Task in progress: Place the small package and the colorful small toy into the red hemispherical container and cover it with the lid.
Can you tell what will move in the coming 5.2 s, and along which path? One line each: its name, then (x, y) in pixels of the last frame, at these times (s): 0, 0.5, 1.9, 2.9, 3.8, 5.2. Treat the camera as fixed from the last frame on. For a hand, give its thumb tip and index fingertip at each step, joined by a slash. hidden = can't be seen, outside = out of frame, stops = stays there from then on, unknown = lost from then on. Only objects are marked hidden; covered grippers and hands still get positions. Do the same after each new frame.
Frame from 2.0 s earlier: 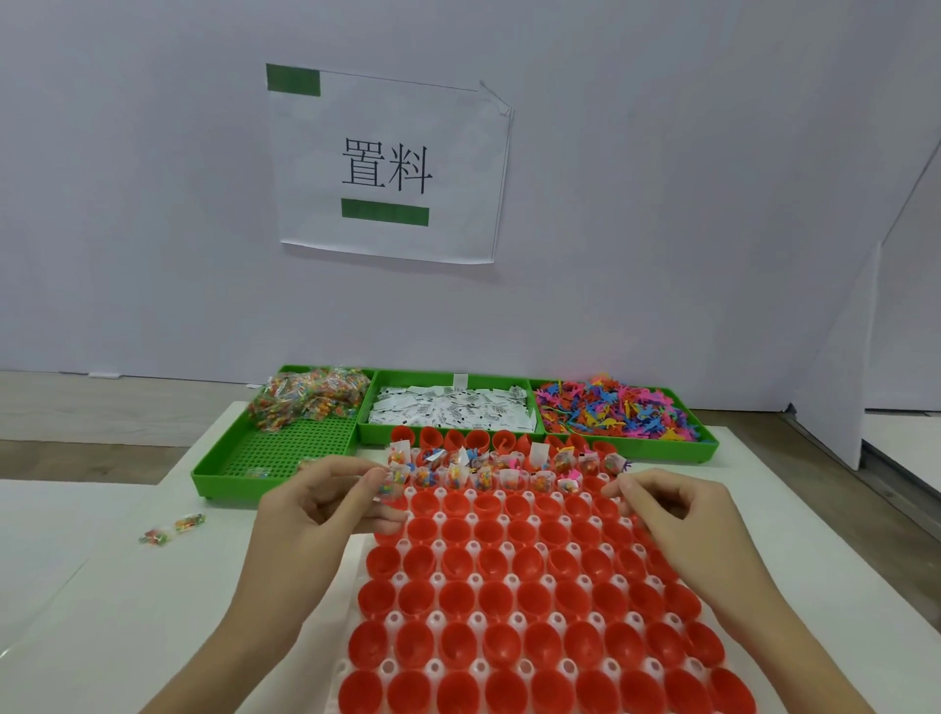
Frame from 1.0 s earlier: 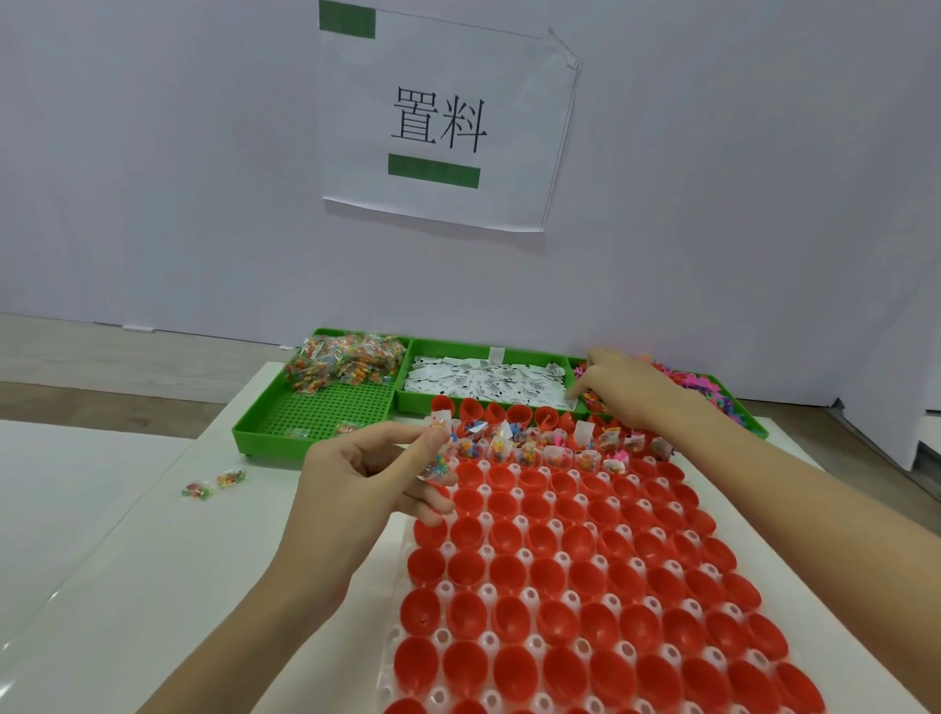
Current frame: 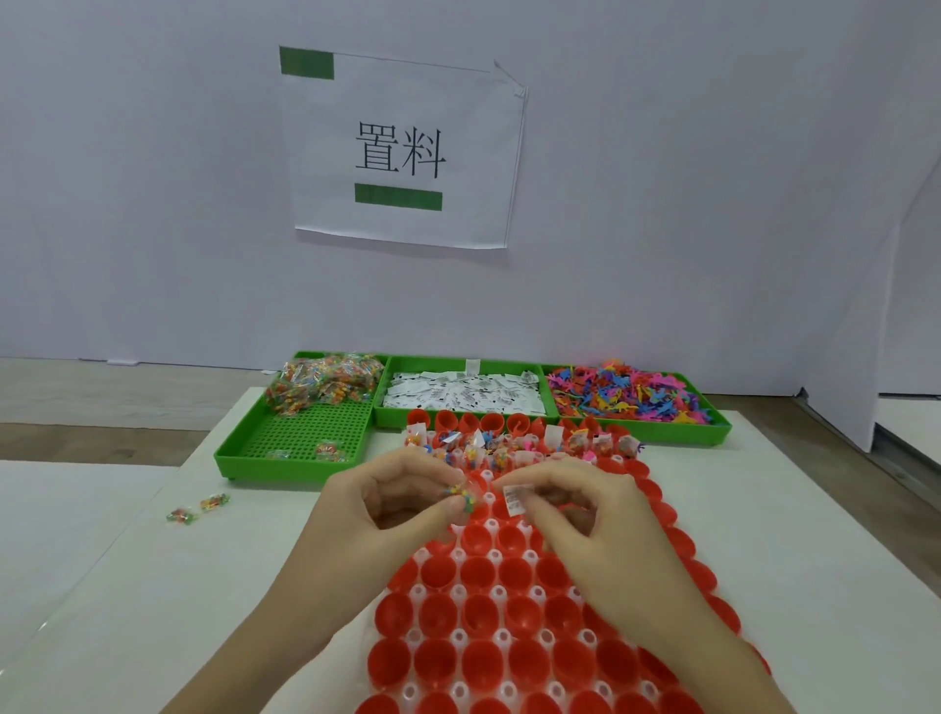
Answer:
small clear candy packet: (465, 499) (489, 528) (460, 514) (485, 529) (517, 539) (605, 468)
small white paper slip: (515, 499) (495, 517) (464, 502) (492, 523) (539, 530) (619, 462)
small blue plastic toy: hidden hidden hidden (520, 512) (538, 516) hidden
left hand: (466, 506)/(465, 483) (491, 534)/(488, 492) (475, 521)/(469, 512) (496, 544)/(485, 522) (542, 554)/(525, 529) (610, 459)/(616, 460)
right hand: (518, 494)/(496, 485) (514, 521)/(501, 515) (601, 405)/(607, 408) (525, 532)/(520, 515) (551, 555)/(538, 529) (616, 469)/(606, 456)

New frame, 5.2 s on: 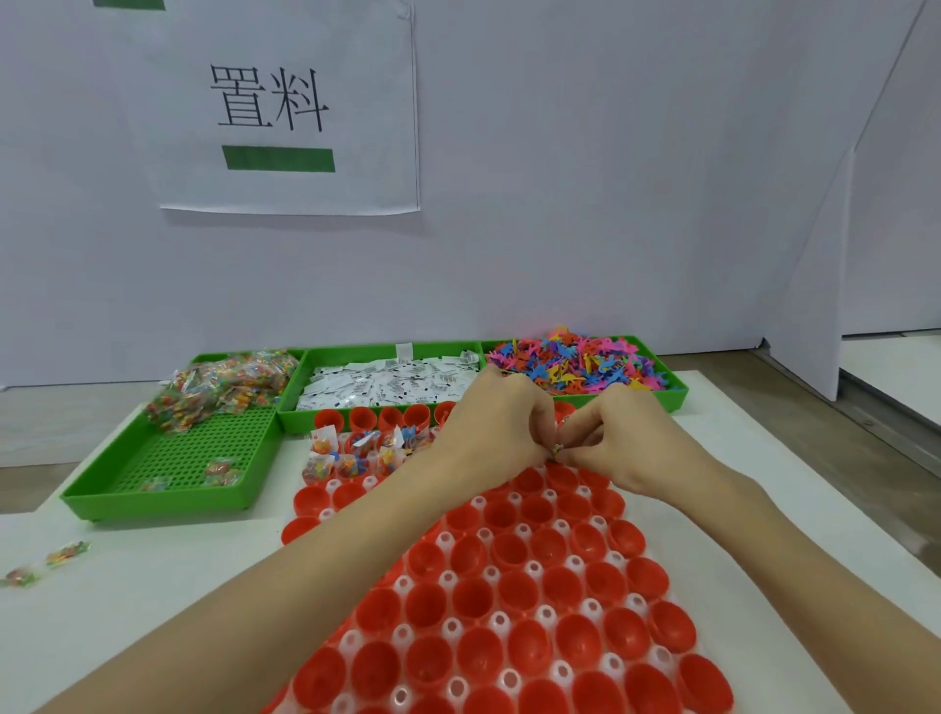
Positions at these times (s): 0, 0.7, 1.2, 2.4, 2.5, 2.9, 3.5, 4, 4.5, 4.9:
small clear candy packet: (222, 473) (222, 473) (222, 473) (218, 421) (255, 454) (288, 485) (265, 474) (263, 478) (302, 505) (377, 573)
small white paper slip: hidden hidden hidden hidden hidden hidden hidden (454, 365) (428, 418) (398, 538)
left hand: (548, 445)/(553, 445) (545, 432)/(552, 440) (545, 420)/(552, 412) (209, 412)/(207, 424) (247, 439)/(249, 448) (277, 486)/(288, 467) (251, 471)/(267, 468) (252, 471)/(266, 472) (286, 496)/(302, 485) (369, 577)/(364, 527)
right hand: (557, 455)/(545, 440) (556, 448)/(556, 442) (570, 384)/(569, 430) (552, 440)/(525, 486) (553, 442)/(524, 489) (483, 419)/(470, 434) (457, 394)/(472, 392) (475, 371)/(478, 385) (442, 410)/(436, 414) (413, 538)/(414, 536)

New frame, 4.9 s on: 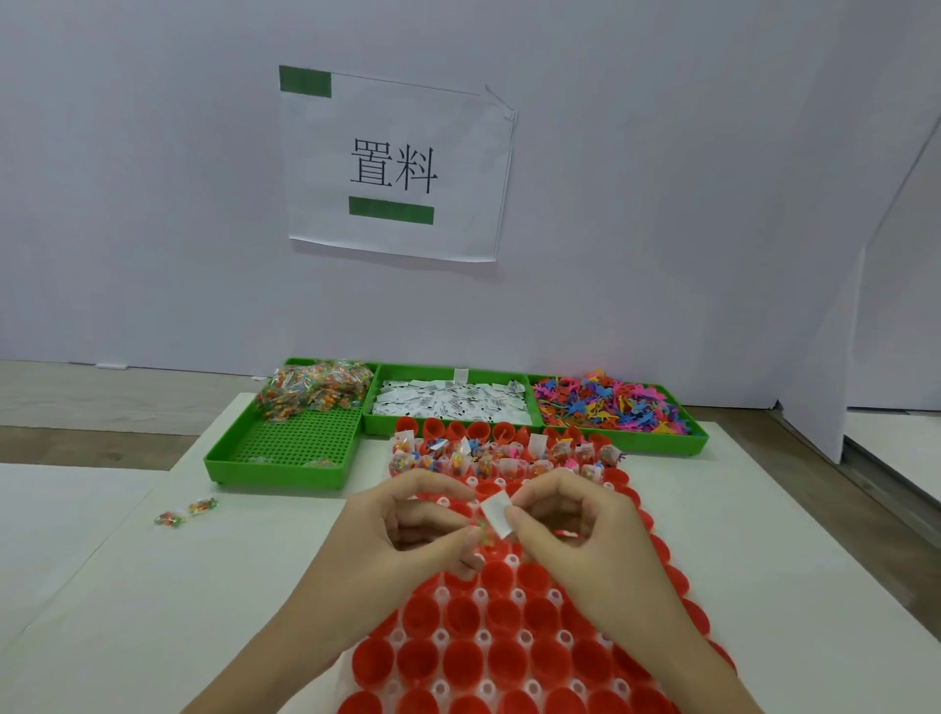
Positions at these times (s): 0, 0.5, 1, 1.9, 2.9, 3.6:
small clear candy packet: (484, 536) (482, 545) (473, 532) (467, 524) (494, 561) (606, 445)
small white paper slip: (497, 514) (474, 529) (470, 526) (464, 517) (494, 555) (607, 439)
small blue plastic toy: hidden hidden hidden (570, 403) (507, 522) hidden
left hand: (481, 536)/(476, 501) (483, 537)/(475, 523) (464, 529)/(467, 518) (459, 520)/(462, 510) (489, 557)/(479, 540) (608, 446)/(609, 435)
right hand: (507, 516)/(511, 513) (495, 537)/(485, 539) (556, 427)/(542, 435) (578, 403)/(591, 415) (516, 538)/(519, 531) (613, 457)/(611, 438)

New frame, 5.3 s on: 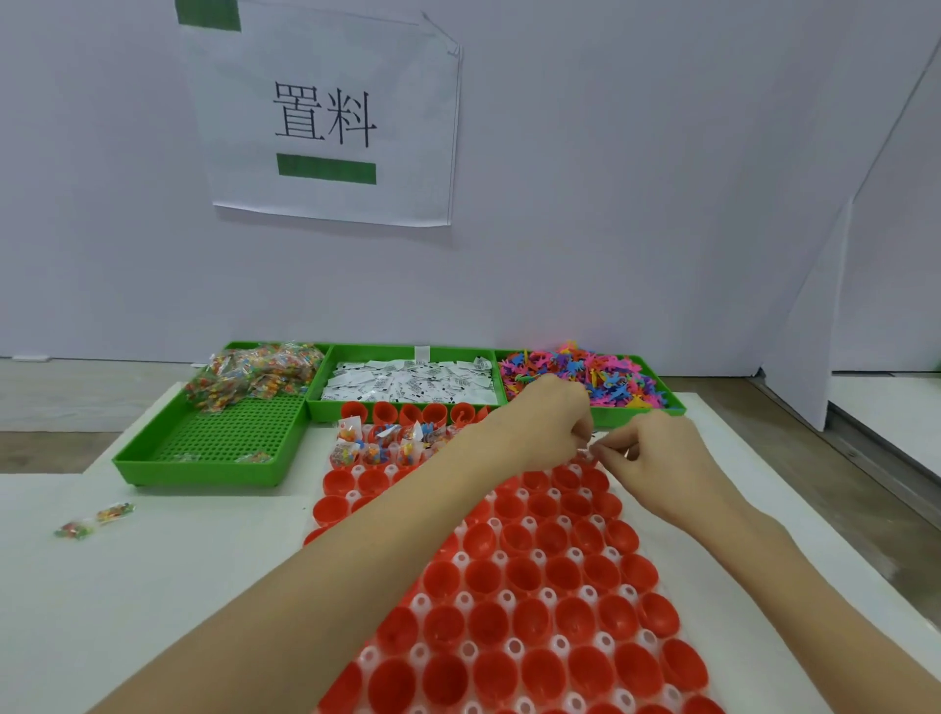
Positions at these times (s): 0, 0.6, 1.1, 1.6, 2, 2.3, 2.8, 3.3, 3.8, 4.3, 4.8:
small clear candy packet: hidden hidden hidden hidden hidden hidden hidden (291, 518) (306, 478) (297, 480) (301, 487)
bunch of clear candy packets: (250, 377) (250, 377) (269, 376) (250, 393) (242, 412) (240, 413) (214, 426) stops
left hand: (580, 427)/(582, 428) (293, 415)/(272, 414) (307, 389)/(302, 330) (290, 403)/(291, 387) (266, 392)/(275, 394) (271, 423)/(267, 420) (396, 547)/(403, 506) (336, 524)/(308, 518) (289, 491)/(306, 464) (276, 487)/(299, 466) (284, 496)/(301, 480)
right hand: (590, 442)/(583, 451) (547, 432)/(530, 463) (539, 443)/(519, 472) (537, 442)/(515, 470) (541, 451)/(519, 480) (545, 455)/(524, 483) (545, 457)/(523, 486) (518, 464)/(498, 492) (471, 376)/(466, 374) (470, 401)/(475, 397) (476, 384)/(477, 380)

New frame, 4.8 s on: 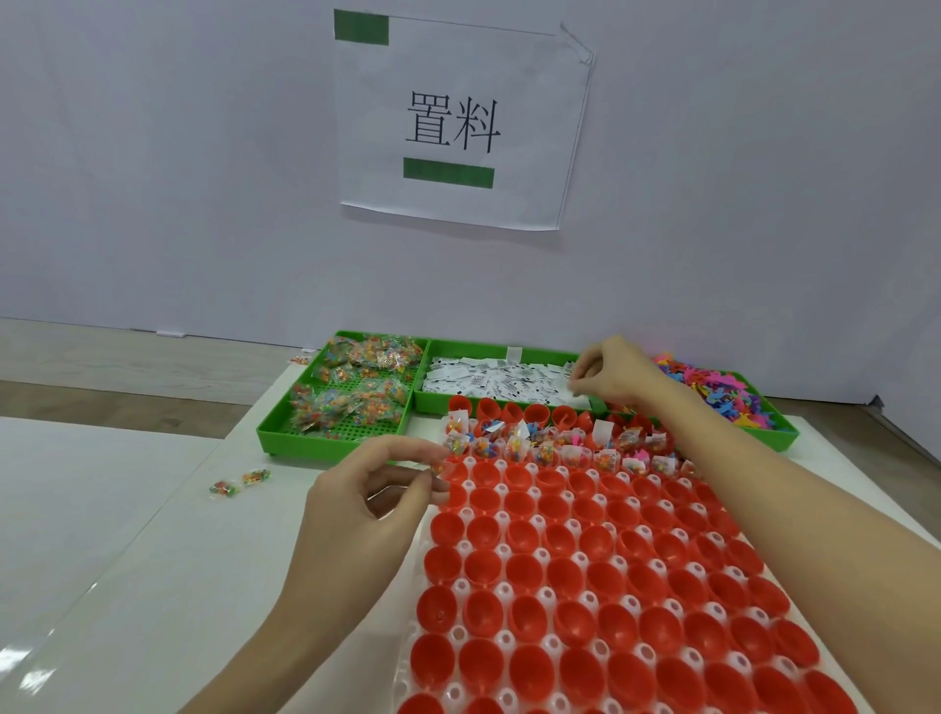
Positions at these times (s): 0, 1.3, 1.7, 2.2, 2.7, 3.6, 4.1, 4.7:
small clear candy packet: (440, 471) (517, 527) (510, 523) (492, 508) (482, 504) (476, 496) (471, 489) (491, 505)
small white paper slip: (576, 386) (515, 524) (502, 519) (483, 508) (474, 505) (468, 496) (463, 490) (485, 503)
small orange-red plastic toy: hidden hidden hidden hidden hidden (612, 401) (629, 356) (516, 495)
left hand: (421, 477)/(443, 464) (516, 529)/(487, 529) (508, 521)/(495, 493) (483, 512)/(488, 495) (485, 510)/(479, 492) (468, 493)/(469, 478) (468, 488)/(468, 474) (482, 510)/(481, 486)
right hand: (575, 387)/(576, 384) (535, 533)/(529, 532) (525, 538)/(514, 530) (638, 394)/(628, 392) (608, 394)/(627, 410) (611, 403)/(615, 403) (630, 358)/(633, 363) (522, 507)/(524, 497)

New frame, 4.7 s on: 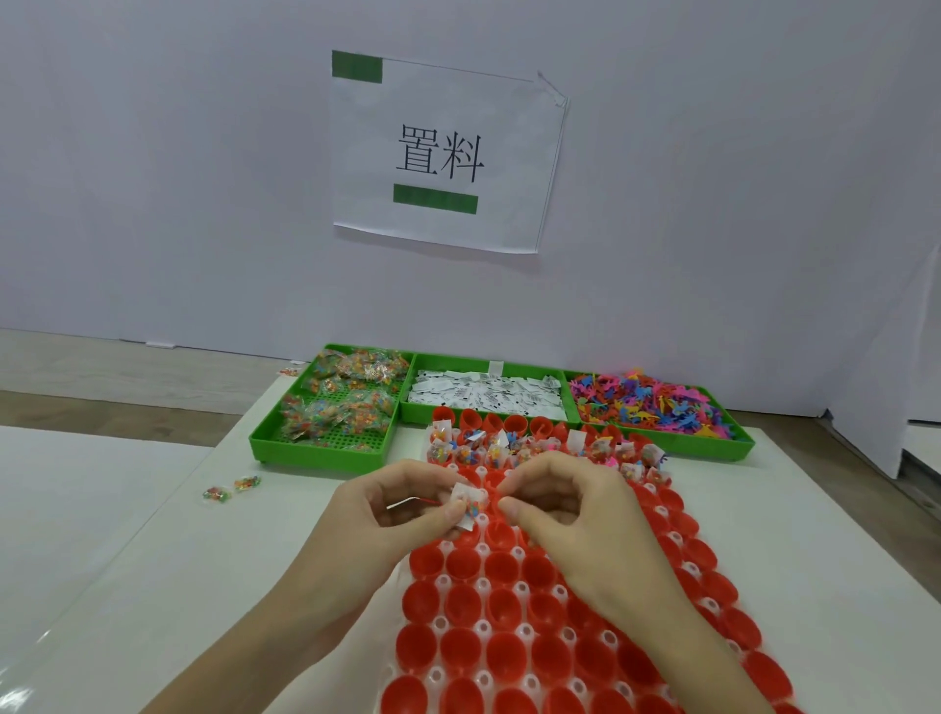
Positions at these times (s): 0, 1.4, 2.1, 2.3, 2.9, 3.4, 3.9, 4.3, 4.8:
small clear candy packet: (472, 506) (461, 462) (428, 496) (430, 503) stops
small white paper slip: (466, 505) (460, 456) (428, 494) (430, 496) stops
left hand: (463, 509)/(462, 488) (454, 463)/(454, 446) (429, 499)/(424, 486) (427, 501)/(430, 495) (432, 497)/(435, 489) (430, 488)/(436, 481) (373, 455)/(380, 440) (376, 468)/(360, 465) (355, 435)/(355, 429)
right hand: (500, 507)/(501, 497) (463, 459)/(462, 448) (440, 489)/(434, 483) (438, 499)/(428, 493) (446, 489)/(431, 492) (450, 473)/(446, 481) (595, 443)/(574, 454) (600, 448)/(579, 462) (593, 457)/(575, 465)

